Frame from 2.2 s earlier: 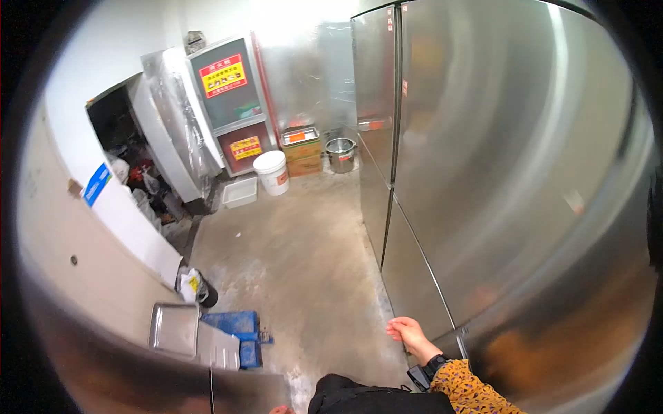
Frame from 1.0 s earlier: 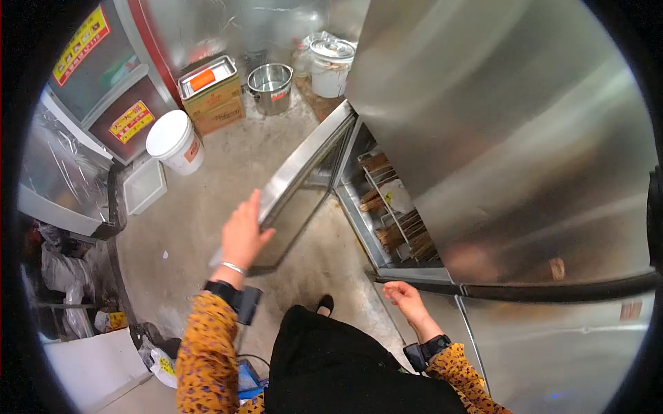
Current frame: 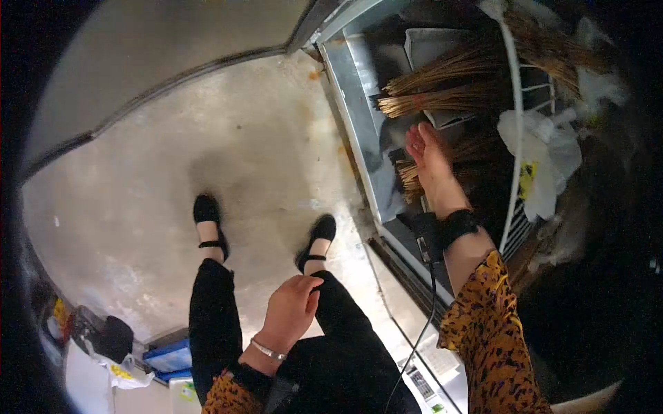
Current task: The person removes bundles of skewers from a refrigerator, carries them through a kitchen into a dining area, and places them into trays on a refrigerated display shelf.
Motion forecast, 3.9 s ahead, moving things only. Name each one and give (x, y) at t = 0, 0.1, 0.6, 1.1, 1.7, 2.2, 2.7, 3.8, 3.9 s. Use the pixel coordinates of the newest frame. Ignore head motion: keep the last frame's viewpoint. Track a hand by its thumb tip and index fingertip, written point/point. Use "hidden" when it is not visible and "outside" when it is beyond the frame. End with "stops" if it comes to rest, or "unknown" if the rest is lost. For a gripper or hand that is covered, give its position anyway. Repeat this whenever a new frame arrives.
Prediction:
skewer bundle with red band: (435, 101) (435, 101) (442, 130) (450, 125) (431, 116) stops
bundle of meat and cilantro skewers: (440, 70) (440, 70) (440, 70) (440, 70) (440, 70) (460, 77) (477, 92) (294, 207) (259, 215)
left hand: (317, 295)/(320, 283) (321, 291)/(322, 279) (339, 281)/(340, 263) (348, 277)/(351, 260) (344, 281)/(347, 262) (348, 275)/(349, 256) (349, 274)/(352, 254) (305, 261)/(298, 231) (275, 253)/(279, 236)
right hand: (419, 126)/(417, 124) (423, 116)/(422, 118) (436, 117)/(433, 125) (437, 110)/(430, 115) (416, 90)/(438, 92) (452, 87)/(450, 93) (468, 101)/(467, 102) (322, 319)/(348, 291) (311, 327)/(331, 298)

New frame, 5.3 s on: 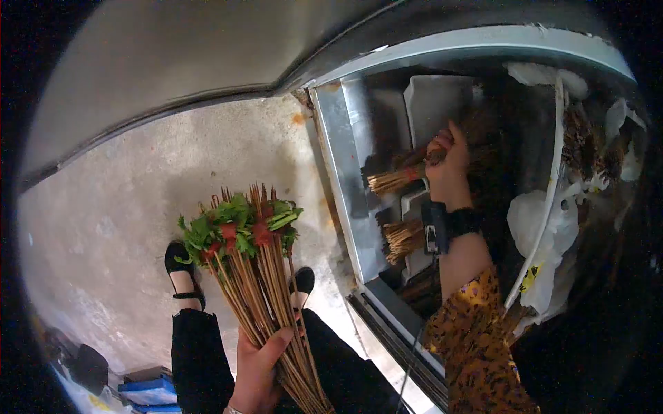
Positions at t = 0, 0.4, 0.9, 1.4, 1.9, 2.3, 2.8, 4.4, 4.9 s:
bundle of meat and cilantro skewers: (259, 279) (232, 301) (234, 336) (253, 319) (286, 311) (449, 229) (442, 124) (422, 116) (422, 116)
bundle of meat and cilantro skewers: (461, 140) (430, 217) (348, 253) (190, 321) (205, 315) (200, 295) (207, 263) (242, 284) (249, 276)
bundle of bamboo skewers: hidden hidden hidden hidden hidden hidden hidden (454, 240) (440, 240)
left hand: (290, 327)/(279, 312) (271, 338)/(260, 319) (270, 354)/(202, 321) (263, 366)/(262, 346) (277, 389)/(272, 358) (269, 371)/(264, 341) (277, 351)/(267, 322) (293, 341)/(288, 332) (296, 336)/(291, 328)
right hand: (452, 128)/(449, 136) (381, 342)/(381, 328) (350, 384)/(363, 361) outside/(303, 410) (310, 398)/(298, 386) (396, 296)/(395, 294) (412, 150)/(417, 141) (446, 225)/(436, 233) (430, 239)/(431, 238)

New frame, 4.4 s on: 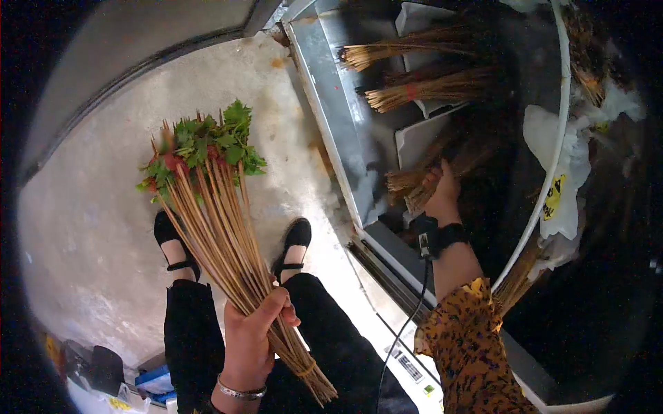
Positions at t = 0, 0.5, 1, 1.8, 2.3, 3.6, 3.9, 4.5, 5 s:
bundle of meat and cilantro skewers: (218, 228) (224, 219) (229, 219) (231, 215) (236, 215) (183, 251) (181, 255) (194, 255) (210, 238)
bundle of meat and cilantro skewers: (409, 178) (409, 178) (409, 178) (409, 178) (462, 147) (281, 219) (269, 229) (299, 210) (296, 207)
bundle of bamboo skewers: (456, 171) (439, 177) (444, 194) (433, 183) stops
left hand: (280, 291)/(275, 281) (284, 285)/(278, 276) (284, 277)/(277, 269) (287, 275)/(280, 270) (294, 275)/(289, 273) (271, 328)/(259, 296) (264, 324)/(254, 294) (292, 322)/(282, 291) (299, 328)/(290, 296)
right hand: (445, 159)/(435, 168) (429, 178)/(430, 177) (455, 183)/(442, 179) (421, 154)/(437, 147) (450, 141)/(449, 149) (281, 343)/(287, 316) (279, 316)/(271, 299) (301, 296)/(298, 285) (298, 308)/(320, 263)

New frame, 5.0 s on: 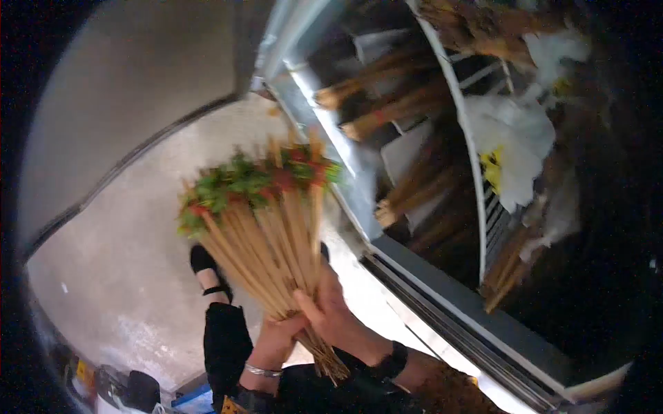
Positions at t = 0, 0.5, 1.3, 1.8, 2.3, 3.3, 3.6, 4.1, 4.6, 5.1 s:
stainless steel lower refrigerator door: (445, 331) (462, 345) (409, 393) (425, 389) stops
bundle of meat and cilantro skewers: (238, 248) (227, 260) (275, 290) (299, 298) (285, 268) (283, 265) (286, 269) (292, 280) (285, 297) (280, 358)
bundle of meat and cilantro skewers: (298, 223) (272, 232) (314, 280) (328, 284) (323, 261) (323, 262) (324, 263) (328, 268) (317, 286) (318, 343)
bundle of meat and cilantro skewers: hidden hidden hidden hidden hidden (462, 261) (461, 250) (419, 297) (389, 327) (379, 340)
left hand: (306, 313)/(300, 290) (285, 317)/(284, 293) (302, 335)/(305, 319) (318, 338)/(314, 324) (322, 327)/(318, 310) (321, 335)/(321, 314) (321, 325)/(317, 312) (320, 330)/(317, 319) (306, 343)/(303, 329) (316, 402)/(307, 384)
right hand: (300, 291)/(314, 257) (389, 306)/(397, 290) (320, 366)/(319, 343) (386, 297)/(386, 291) (431, 260)/(429, 256) (436, 281)/(435, 271) (437, 270)/(434, 265) (400, 300)/(406, 304) (352, 359)/(362, 359) (361, 397)/(372, 386)

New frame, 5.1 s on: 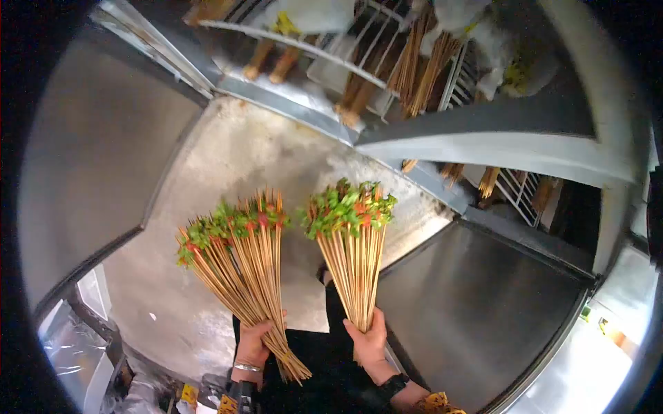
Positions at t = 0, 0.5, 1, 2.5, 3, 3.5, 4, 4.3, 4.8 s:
bundle of meat and cilantro skewers: (223, 274) (200, 279) hidden hidden hidden hidden hidden hidden hidden
bundle of meat and cilantro skewers: (262, 259) (253, 285) outside hidden hidden hidden hidden hidden hidden
bundle of meat and cilantro skewers: (352, 248) (349, 270) hidden hidden hidden hidden hidden hidden hidden
left hand: (272, 321)/(270, 305) (262, 345)/(232, 306) outside unknown
right hand: (347, 321)/(365, 307) (355, 363)/(381, 342) outside outside unknown

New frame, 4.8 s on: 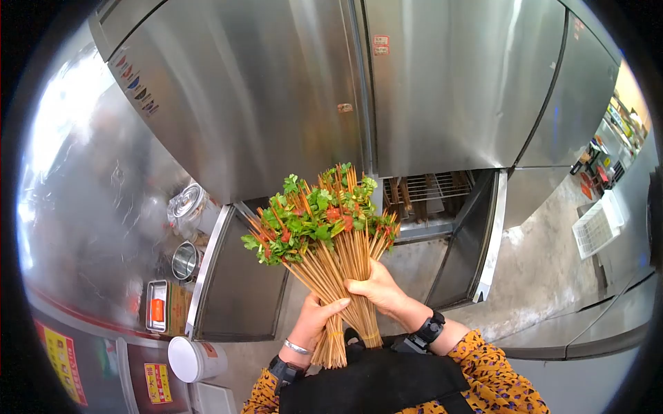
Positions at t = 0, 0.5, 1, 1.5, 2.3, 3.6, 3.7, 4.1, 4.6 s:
bundle of meat and cilantro skewers: (347, 243) (349, 242) (354, 239) (348, 237) (343, 235) (355, 210) (353, 213) (358, 221) (353, 220)
left hand: (347, 300)/(343, 282) (346, 296)/(341, 276) (349, 293)/(349, 276) (353, 286)/(349, 272) (348, 284)/(345, 268) (346, 294)/(350, 277) (347, 294)/(349, 278) (348, 292)/(347, 274) (349, 290)/(346, 269)
right hand: (346, 282)/(342, 262) (350, 280)/(344, 267) (357, 274)/(351, 269) (350, 280)/(350, 261) (342, 277)/(339, 264) (341, 243)/(345, 248) (339, 248)/(344, 252) (344, 269)/(346, 255) (344, 272)/(345, 259)

